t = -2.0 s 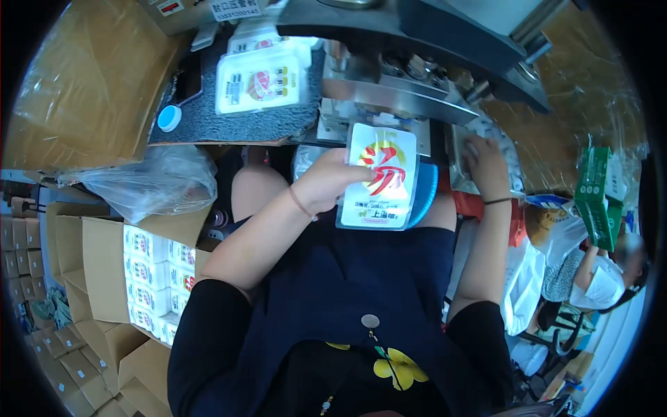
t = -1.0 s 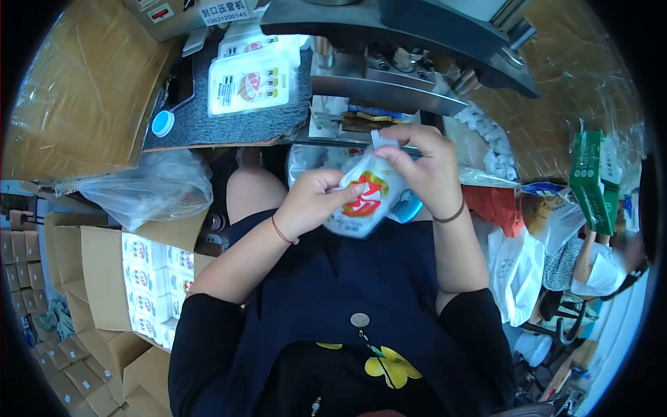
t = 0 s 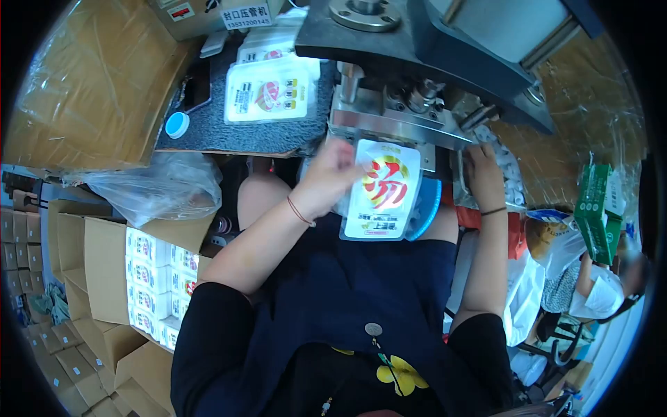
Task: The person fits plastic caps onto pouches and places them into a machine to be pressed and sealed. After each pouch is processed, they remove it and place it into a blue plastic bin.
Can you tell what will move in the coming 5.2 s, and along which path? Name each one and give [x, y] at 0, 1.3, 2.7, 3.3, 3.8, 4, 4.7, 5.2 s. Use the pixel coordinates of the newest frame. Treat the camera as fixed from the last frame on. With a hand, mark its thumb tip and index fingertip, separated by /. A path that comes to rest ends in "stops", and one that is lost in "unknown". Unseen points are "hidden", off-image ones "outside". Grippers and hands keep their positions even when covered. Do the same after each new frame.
white printed pouch: [270, 93] [390, 209] [381, 186] hidden hidden hidden hidden hidden
white printed pouch: hidden [272, 97] [397, 235] [382, 191] [382, 191] [382, 191] hidden hidden
white printed pouch: hidden hidden [270, 90] [270, 90] [316, 158] [367, 210] [385, 197] [375, 179]
white printed pouch: hidden hidden hidden hidden [278, 107] [278, 107] [278, 107] [310, 149]
white plastic spout cap: hidden hidden hidden hidden [453, 174] [421, 163] hidden hidden
left hand: [358, 164]/[353, 144] [388, 212]/[396, 202] [396, 231]/[398, 233] [356, 153]/[350, 143] [302, 164]/[308, 152] [359, 202]/[354, 199] [375, 178]/[380, 165] [295, 154]/[302, 149]
right hand: [467, 163]/[469, 152] [479, 158]/[482, 138] [428, 190]/[428, 187] [473, 164]/[477, 153] [459, 175]/[458, 165] [421, 173]/[419, 167] [470, 162]/[469, 148] [451, 176]/[449, 167]

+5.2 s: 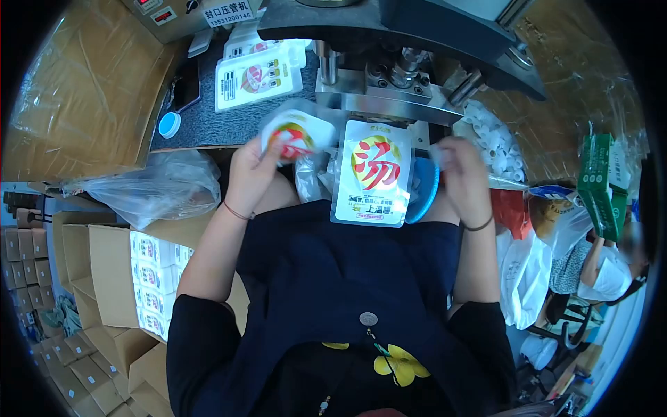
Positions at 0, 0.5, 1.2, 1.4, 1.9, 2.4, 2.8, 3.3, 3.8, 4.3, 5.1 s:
white printed pouch: [297, 136] [392, 218] [407, 224] [405, 219] [387, 195] [375, 171] [375, 171] [375, 171] hidden hidden hidden
white printed pouch: [253, 79] [253, 79] [253, 79] [253, 79] [253, 79] [253, 79] [317, 154] [399, 224] [374, 172] [374, 173] hidden
white printed pouch: hidden hidden hidden hidden hidden hidden [257, 80] [257, 80] [257, 80] [299, 136] [376, 170]
white plastic spout cap: [438, 154] [418, 169] [431, 179] [429, 165] [396, 136] hidden hidden hidden hidden hidden hidden
white plastic spout cap: hidden hidden hidden hidden hidden hidden [483, 152] [422, 178] hidden hidden hidden
left hand: [283, 141]/[291, 136] [388, 211]/[394, 214] [403, 219]/[409, 225] [400, 220]/[404, 220] [383, 201]/[392, 191] [271, 90]/[263, 67] [304, 164]/[308, 157] [392, 217]/[400, 217] [350, 140]/[345, 134] [286, 150]/[288, 136] [372, 168]/[381, 158]
right hand: [444, 152]/[442, 144] [423, 158]/[419, 159] [429, 172]/[435, 168] [427, 173]/[435, 164] [477, 141]/[479, 124] [476, 143]/[481, 127] [474, 157]/[482, 144] [424, 173]/[426, 169] [469, 149]/[470, 136] [462, 149]/[465, 135] [471, 151]/[471, 140]

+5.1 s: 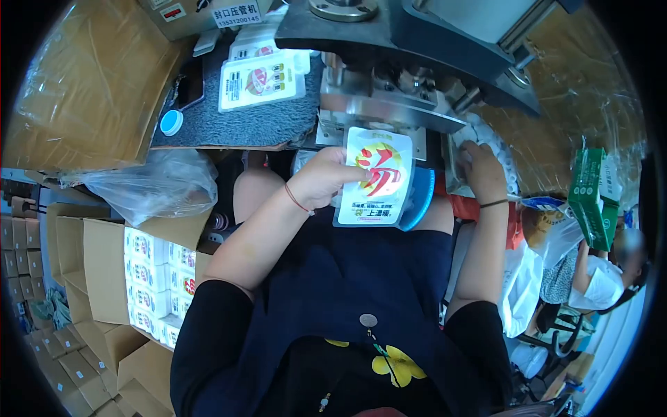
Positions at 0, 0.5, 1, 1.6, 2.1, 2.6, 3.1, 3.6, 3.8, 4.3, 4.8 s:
white printed pouch: [258, 81] [275, 123] [369, 203] [396, 226] [372, 181] [344, 173] stops
white printed pouch: hidden [260, 83] [260, 83] [260, 83] [260, 83] [271, 137] [384, 224] [374, 181] stops
white printed pouch: hidden hidden hidden hidden hidden [258, 81] [258, 81] [258, 81] [258, 81] [244, 115] [295, 147]
stack of white printed pouches: [261, 44] [261, 44] [261, 44] [261, 44] [261, 44] [261, 44] [261, 44] [261, 44] [261, 44] [258, 56] [267, 76]
white plastic spout cap: hidden [484, 154] [396, 156] [423, 183] hidden hidden hidden hidden hidden hidden hidden
white plastic spout cap: hidden hidden hidden hidden hidden [473, 146] [407, 179] hidden hidden hidden hidden
left hand: [371, 175]/[379, 166] [291, 146]/[294, 120] [366, 199]/[365, 200] [398, 217]/[402, 222] [361, 159]/[363, 147] [289, 157]/[294, 136] [384, 214]/[390, 214] [368, 164]/[373, 155] [287, 78]/[279, 73] [286, 80]/[276, 57] [278, 153]/[284, 144]
right hand: [466, 162]/[467, 152] [481, 155]/[487, 145] [394, 163]/[400, 157] [424, 178]/[422, 170] [461, 152]/[458, 138] [475, 153]/[476, 139] [413, 174]/[408, 170] [448, 166]/[458, 151] [456, 168]/[460, 160] [461, 154]/[463, 144] [493, 146]/[498, 135]

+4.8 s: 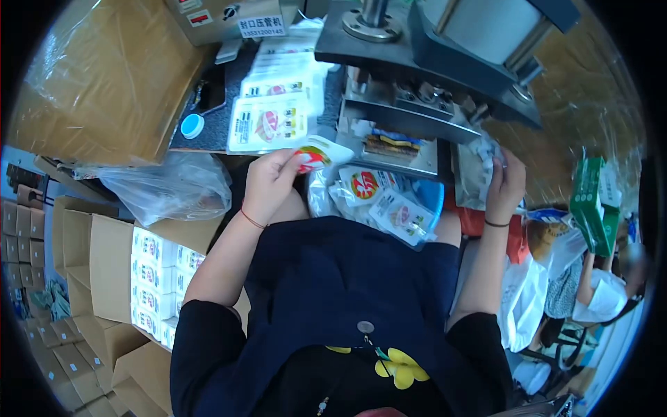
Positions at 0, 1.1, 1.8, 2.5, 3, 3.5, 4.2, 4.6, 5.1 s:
white printed pouch: [318, 155] [413, 235] [398, 183] [398, 183] hidden hidden hidden hidden hidden
white printed pouch: [269, 124] [269, 124] [278, 136] [411, 235] [408, 202] [439, 220] [439, 220] [439, 220] hidden
white printed pouch: hidden hidden hidden [287, 122] [287, 122] [312, 156] [397, 220] [398, 222] [409, 235]
white plastic spout cap: [497, 156] [431, 190] hidden hidden hidden hidden hidden hidden hidden
white plastic spout cap: hidden hidden [491, 187] [434, 196] hidden hidden hidden hidden hidden
left hand: [300, 161]/[304, 153] [403, 239]/[410, 233] [290, 153]/[293, 126] [405, 224]/[410, 227] [389, 186]/[393, 165] [294, 172]/[306, 153] [378, 218]/[371, 218] [381, 225]/[374, 227] [398, 231]/[399, 237]
right hand: [499, 160]/[504, 149] [445, 182]/[451, 172] [489, 191]/[491, 177] [435, 190]/[429, 185] [460, 202]/[464, 186] [456, 196]/[457, 184] [481, 184]/[481, 179] [472, 176]/[473, 174] [448, 181]/[447, 184]

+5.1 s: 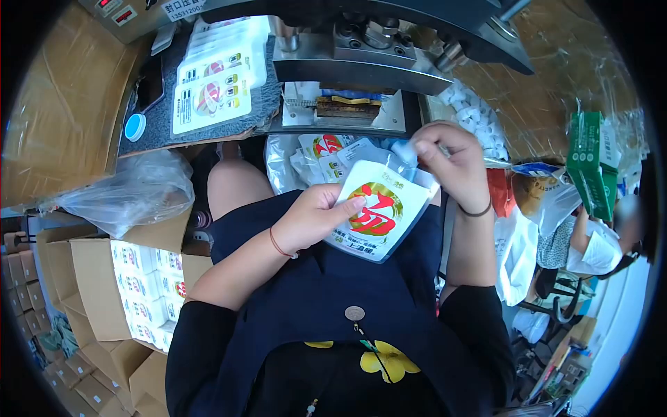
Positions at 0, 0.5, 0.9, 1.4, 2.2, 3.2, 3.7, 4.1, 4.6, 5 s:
white printed pouch: [377, 211] [378, 202] [381, 207] [347, 159] [366, 150] hidden hidden hidden hidden hidden
white printed pouch: [212, 98] [212, 98] [212, 98] [212, 98] [314, 173] [349, 156] [347, 157] [347, 157] hidden hidden
white printed pouch: hidden hidden hidden hidden [213, 76] [213, 76] [242, 118] [325, 166] [378, 203] [368, 186]
white plastic spout cap: [404, 152] [409, 147] [408, 159] [394, 135] [378, 109] hidden hidden hidden hidden hidden
white plastic spout cap: hidden hidden hidden hidden hidden [439, 147] [429, 149] [384, 114] [405, 157] [381, 134]
left hand: [364, 205]/[368, 210] [364, 200]/[367, 203] [368, 202]/[375, 205] [343, 154]/[352, 144] [307, 176]/[307, 172] [347, 152]/[353, 140] [254, 137]/[252, 108] [312, 166]/[308, 169] [369, 203]/[376, 201] [363, 200]/[372, 191]
right hand: [418, 141]/[417, 143] [417, 137]/[418, 137] [410, 148]/[412, 142] [451, 119]/[455, 104] [449, 131]/[453, 120] [431, 156]/[431, 142] [423, 155]/[436, 150] [391, 126]/[391, 120] [406, 151]/[410, 148] [441, 121]/[442, 103]

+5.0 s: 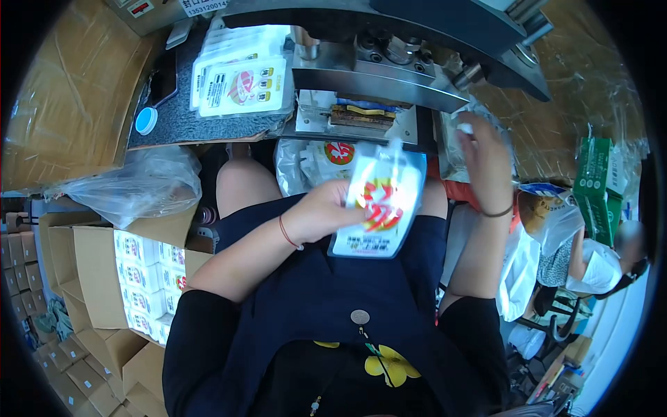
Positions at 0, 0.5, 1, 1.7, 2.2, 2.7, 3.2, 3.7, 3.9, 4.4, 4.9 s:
white printed pouch: [379, 201] [361, 175] [361, 175] [361, 175] [361, 175] hidden hidden hidden hidden hidden hidden
white printed pouch: [244, 87] [238, 86] [326, 170] [361, 167] [362, 152] [362, 152] hidden hidden hidden hidden hidden
white printed pouch: hidden hidden [239, 87] [239, 87] [247, 123] [363, 190] [386, 222] [384, 214] [363, 179] [360, 168] [360, 168]
white printed pouch: hidden hidden hidden hidden [229, 75] [229, 75] [229, 75] [229, 75] [229, 75] [225, 82] [343, 173]
white plastic spout cap: hidden hidden hidden hidden [478, 130] [399, 145] [417, 176] [409, 161] [372, 112] hidden hidden
white plastic spout cap: hidden hidden hidden hidden hidden hidden hidden hidden hidden [488, 143] [392, 143]
left hand: [372, 212]/[381, 203] [267, 91]/[250, 62] [324, 175]/[317, 174] [358, 163]/[368, 150] [258, 137]/[259, 116] [359, 195]/[357, 196] [384, 216]/[394, 217] [379, 217]/[389, 213] [359, 175]/[370, 164] [270, 113]/[260, 79] [336, 177]/[336, 175]
right hand: [455, 138]/[457, 120] [477, 129]/[480, 117] [399, 145]/[402, 136] [468, 141]/[474, 129] [477, 132]/[483, 124] [403, 151]/[404, 137] [421, 168]/[418, 168] [439, 145]/[435, 129] [449, 157]/[453, 147] [483, 151]/[493, 127] [395, 148]/[394, 135]

